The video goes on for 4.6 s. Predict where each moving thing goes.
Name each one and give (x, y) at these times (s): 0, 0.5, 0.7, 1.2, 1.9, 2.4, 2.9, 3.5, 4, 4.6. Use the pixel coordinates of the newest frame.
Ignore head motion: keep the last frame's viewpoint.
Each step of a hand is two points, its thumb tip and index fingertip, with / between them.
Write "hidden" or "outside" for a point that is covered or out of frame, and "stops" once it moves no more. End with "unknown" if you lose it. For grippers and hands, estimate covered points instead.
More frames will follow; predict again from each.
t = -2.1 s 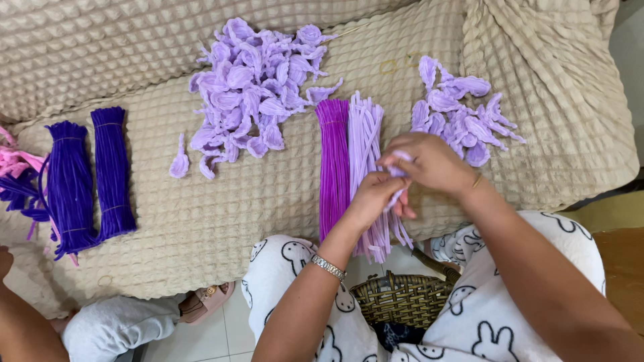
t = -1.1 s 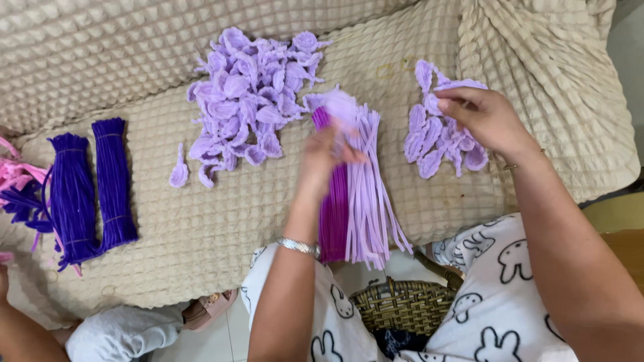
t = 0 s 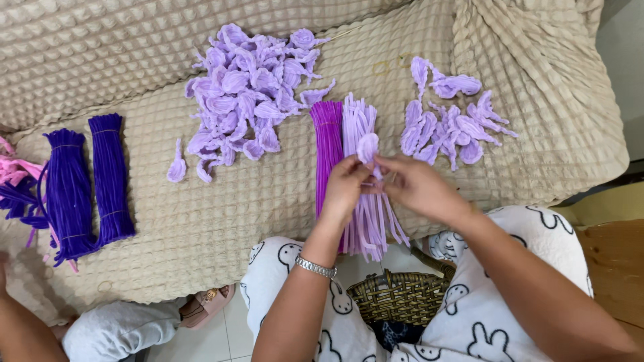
lavender pipe-cleaner petal: (368, 149) (385, 152) (384, 148) (393, 155) (340, 111) hidden hidden hidden hidden hidden
lavender pipe-cleaner petal: (466, 84) (466, 84) (466, 84) (466, 84) (466, 84) (463, 84) (408, 142) (377, 167) (385, 166) (390, 173)
left hand: (373, 163)/(375, 158) (387, 167)/(388, 178) (374, 158)/(378, 170) (383, 169)/(383, 187) (338, 132)/(344, 146) (333, 137)/(306, 120) (384, 156)/(362, 127) (393, 183)/(391, 197) (386, 176)/(396, 190) (402, 183)/(412, 202)
right hand: (385, 186)/(372, 157) (371, 156)/(374, 159) (368, 149)/(371, 157) (377, 152)/(365, 146) (412, 104)/(409, 102) (466, 93)/(467, 81) (415, 128)/(403, 124) (375, 170)/(377, 167) (377, 165)/(379, 168) (379, 153)/(376, 159)

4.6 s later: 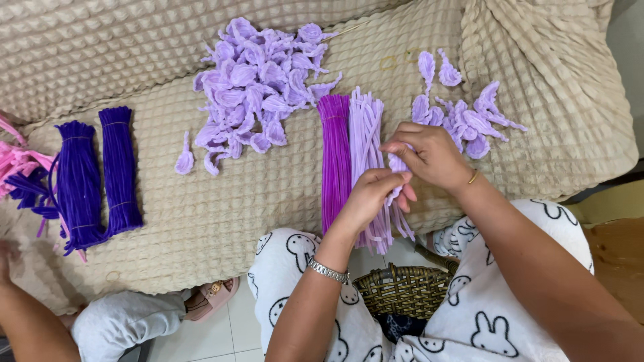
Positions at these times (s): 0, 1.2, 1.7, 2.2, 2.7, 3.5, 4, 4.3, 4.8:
lavender pipe-cleaner petal: (397, 164) (396, 155) (395, 154) (297, 83) hidden hidden hidden hidden hidden
lavender pipe-cleaner petal: (486, 99) (486, 99) (486, 99) (486, 99) (475, 69) (398, 128) (279, 99) (302, 137) (302, 137)
lavender pipe-cleaner petal: hidden hidden hidden hidden (487, 111) (487, 111) (490, 116) (464, 88) (382, 152)
left hand: (409, 176)/(419, 194) (388, 170)/(390, 195) (392, 169)/(391, 194) (300, 99)/(306, 104) (338, 129)/(346, 124) (395, 153)/(398, 168) (297, 112)/(264, 115) (349, 138)/(346, 131) (387, 166)/(388, 157)
right hand: (386, 145)/(383, 152) (381, 151)/(392, 169) (383, 149)/(398, 163) (496, 73)/(498, 56) (479, 77)/(491, 73) (383, 122)/(382, 136) (487, 135)/(508, 123) (458, 102)/(464, 89) (388, 155)/(393, 137)

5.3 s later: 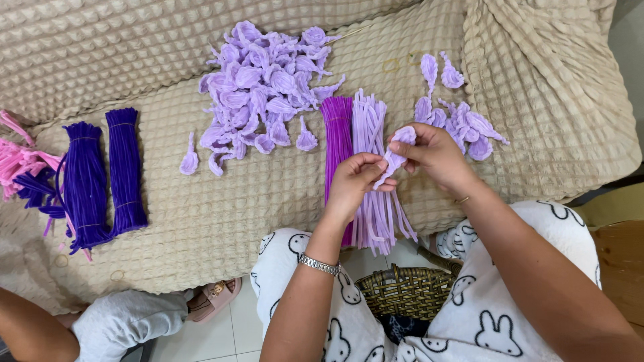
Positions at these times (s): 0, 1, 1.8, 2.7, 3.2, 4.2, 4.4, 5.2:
lavender pipe-cleaner petal: (399, 147) (404, 143) (410, 141) (389, 148) (390, 157) (391, 168) (389, 168) (398, 156)
right hand: (391, 147)/(392, 140) (391, 148)/(392, 139) (397, 142)/(392, 128) (388, 156)/(389, 149) (389, 157)/(395, 154) (390, 169)/(396, 165) (389, 174)/(394, 171) (404, 162)/(402, 147)

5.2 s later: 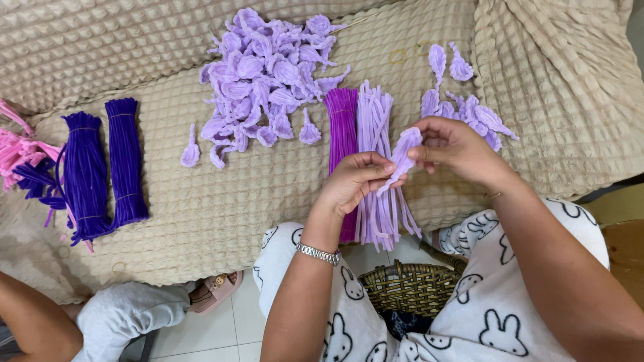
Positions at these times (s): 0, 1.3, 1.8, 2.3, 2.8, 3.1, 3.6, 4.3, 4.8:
lavender pipe-cleaner petal: (406, 151) (406, 143) (407, 142) (402, 147) (358, 131) (356, 130) (402, 144) (402, 151) (408, 148)
left hand: (394, 166)/(394, 165) (402, 163)/(395, 157) (401, 166)/(397, 158) (396, 168)/(394, 158) (369, 144)/(363, 149) (369, 144)/(362, 148) (397, 169)/(398, 156) (406, 169)/(412, 173) (405, 153)/(412, 166)
right hand: (410, 156)/(409, 141) (403, 154)/(402, 137) (404, 151)/(403, 135) (398, 155)/(396, 136) (384, 168)/(381, 157) (392, 159)/(384, 146) (394, 151)/(401, 145) (387, 147)/(385, 159) (395, 141)/(382, 143)

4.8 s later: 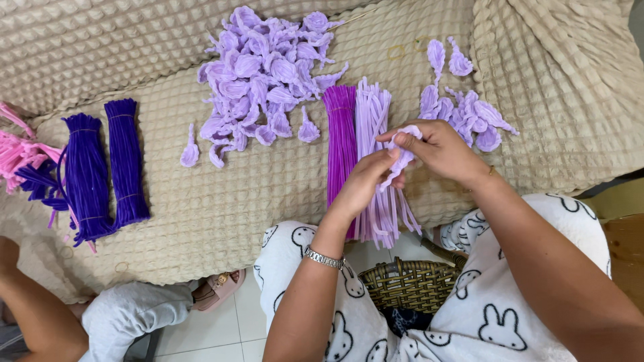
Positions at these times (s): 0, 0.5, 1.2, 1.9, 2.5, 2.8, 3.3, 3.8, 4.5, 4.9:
left hand: (402, 151)/(409, 163) (400, 157)/(402, 185) (402, 161)/(406, 180) (397, 161)/(402, 173) (397, 164)/(402, 172) (393, 155)/(402, 164) (395, 156)/(399, 168) (391, 154)/(395, 166) (392, 158)/(396, 159) (391, 163)/(393, 158)
right hand: (392, 139)/(379, 141) (393, 138)/(380, 141) (395, 136)/(379, 140) (383, 151)/(386, 163) (382, 139)/(401, 157) (381, 135)/(393, 161) (387, 140)/(374, 143) (400, 121)/(398, 151) (406, 131)/(396, 133) (392, 155)/(390, 150)

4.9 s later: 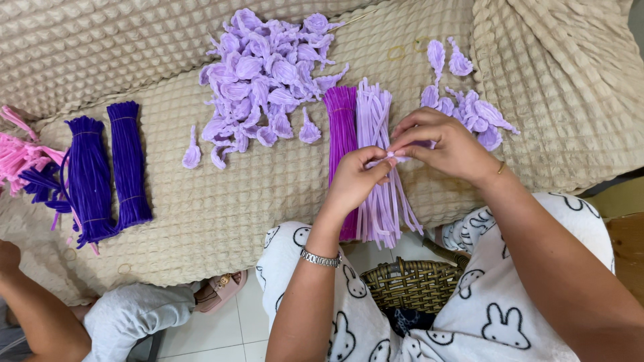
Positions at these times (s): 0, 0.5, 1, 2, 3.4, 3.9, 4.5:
lavender pipe-cleaner petal: (408, 149) (416, 150) (417, 150) (404, 147) (411, 142) (406, 154) (412, 171)
left hand: (393, 163)/(395, 157) (392, 158)/(398, 156) (389, 164)/(396, 155) (385, 156)/(390, 150) (390, 152)/(387, 142) (387, 165)/(386, 167) (413, 197)/(416, 192)
right hand: (394, 155)/(391, 150) (397, 155)/(398, 151) (400, 157)/(403, 152) (407, 141)/(400, 117) (398, 143)/(394, 134) (394, 162)/(390, 153) (405, 183)/(393, 166)

